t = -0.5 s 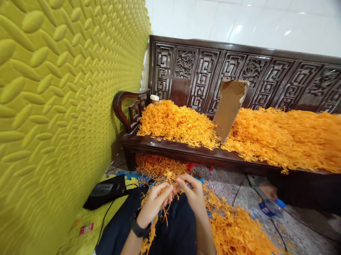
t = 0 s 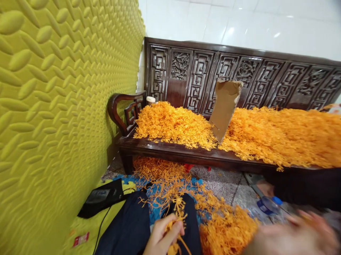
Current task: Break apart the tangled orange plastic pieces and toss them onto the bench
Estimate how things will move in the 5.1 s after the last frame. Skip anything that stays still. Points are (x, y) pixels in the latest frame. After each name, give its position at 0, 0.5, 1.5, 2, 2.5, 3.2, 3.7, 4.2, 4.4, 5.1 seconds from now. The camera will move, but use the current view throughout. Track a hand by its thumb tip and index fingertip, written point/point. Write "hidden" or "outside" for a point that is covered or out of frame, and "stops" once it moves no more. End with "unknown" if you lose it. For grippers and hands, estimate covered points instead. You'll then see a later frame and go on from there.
tangled orange plastic sprig bunch: (176, 227) (155, 212) (170, 231) (155, 219) (161, 213) (164, 213) (164, 231) (170, 231) (165, 216) (160, 224)
left hand: (183, 218)/(183, 236) (164, 195)/(166, 203) (177, 210)/(174, 226) (155, 192)/(160, 194) (147, 172)/(159, 165) (169, 185)/(164, 178) (191, 206)/(193, 216) (168, 199)/(172, 195) (166, 189)/(166, 183) (163, 187)/(166, 186)

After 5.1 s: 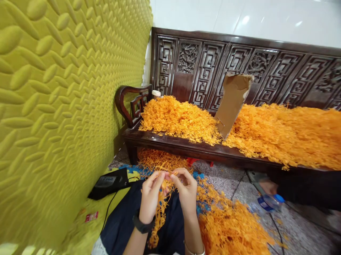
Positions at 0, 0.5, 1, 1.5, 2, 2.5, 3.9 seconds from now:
tangled orange plastic sprig bunch: (161, 205) (185, 217) (160, 185) (169, 191) (171, 198) (173, 198) (169, 215)
left hand: (166, 174)/(168, 174) (187, 185)/(187, 194) (156, 176)/(162, 174) (166, 173)/(167, 166) (167, 175)/(169, 171) (171, 179)/(175, 178) (166, 185)/(169, 184)
right hand: (172, 175)/(173, 176) (219, 171)/(216, 171) (207, 136)/(219, 127) (169, 182)/(167, 172) (174, 177)/(172, 175) (185, 175)/(183, 175) (207, 140)/(215, 131)

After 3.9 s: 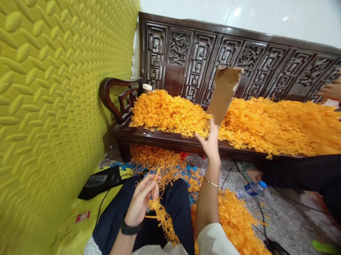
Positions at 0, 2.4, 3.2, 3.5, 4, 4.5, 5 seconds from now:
tangled orange plastic sprig bunch: (160, 211) (151, 191) (155, 193) (160, 200) (152, 179) (138, 191) (120, 168)
small orange plastic piece: hidden hidden hidden hidden hidden (160, 187) (202, 214)
left hand: (156, 182)/(160, 180) (145, 172)/(150, 167) (139, 169)/(146, 153) (146, 172)/(146, 153) (171, 185)/(163, 165) (155, 177)/(153, 176) (137, 162)/(137, 166)
right hand: (198, 134)/(205, 126) (195, 134)/(206, 123) (167, 185)/(164, 177) (170, 180)/(163, 176) (172, 183)/(169, 180) (162, 186)/(157, 188) (201, 204)/(199, 203)

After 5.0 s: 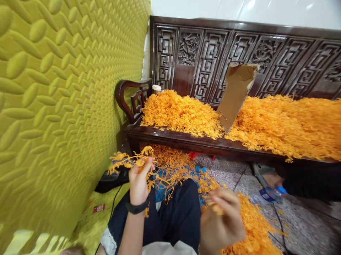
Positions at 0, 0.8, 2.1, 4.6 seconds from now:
tangled orange plastic sprig bunch: (136, 163) (167, 175) (168, 200) (159, 193)
left hand: (151, 158)/(151, 162) (176, 174)/(176, 177) (172, 189)/(165, 207) (171, 179)/(170, 191)
right hand: (216, 200)/(214, 198) (180, 167)/(179, 165) unknown

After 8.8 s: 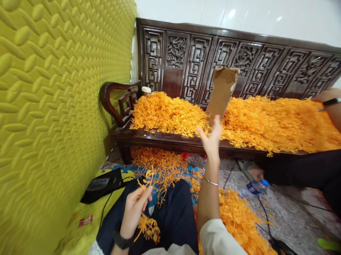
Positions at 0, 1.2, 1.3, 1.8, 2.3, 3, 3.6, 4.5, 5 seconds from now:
tangled orange plastic sprig bunch: (148, 205) (137, 198) (137, 196) (142, 195) (148, 206) (153, 199) (164, 211) (161, 198) (166, 208)
small orange plastic piece: hidden hidden hidden hidden hidden hidden hidden (189, 181) (204, 180)
left hand: (150, 187)/(149, 202) (137, 178)/(137, 190) (138, 178)/(138, 190) (144, 177)/(144, 189) (160, 185)/(153, 205) (168, 184)/(163, 202) (185, 207)/(174, 227) (179, 194)/(172, 211) (193, 208)/(183, 224)

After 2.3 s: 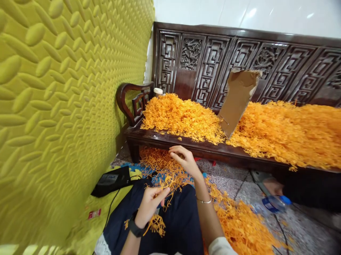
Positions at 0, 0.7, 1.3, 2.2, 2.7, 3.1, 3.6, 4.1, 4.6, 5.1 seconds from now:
tangled orange plastic sprig bunch: (156, 209) (162, 203) (172, 216) (169, 203) (173, 214) (157, 221) (158, 203) (159, 191) (170, 187) (176, 188)
small orange plastic piece: hidden hidden hidden (200, 188) (215, 188) hidden hidden hidden hidden hidden
left hand: (170, 189)/(161, 209) (178, 189)/(172, 207) (195, 216)/(183, 236) (188, 201)/(181, 218) (203, 218)/(191, 234) (165, 204)/(156, 223) (170, 187)/(164, 202) (171, 171)/(168, 181) (163, 170)/(164, 160) (172, 180)/(173, 165)
right hand: (174, 153)/(171, 152) (188, 170)/(186, 172) (233, 183)/(234, 188) (198, 178)/(196, 184) (223, 182)/(221, 188) unknown

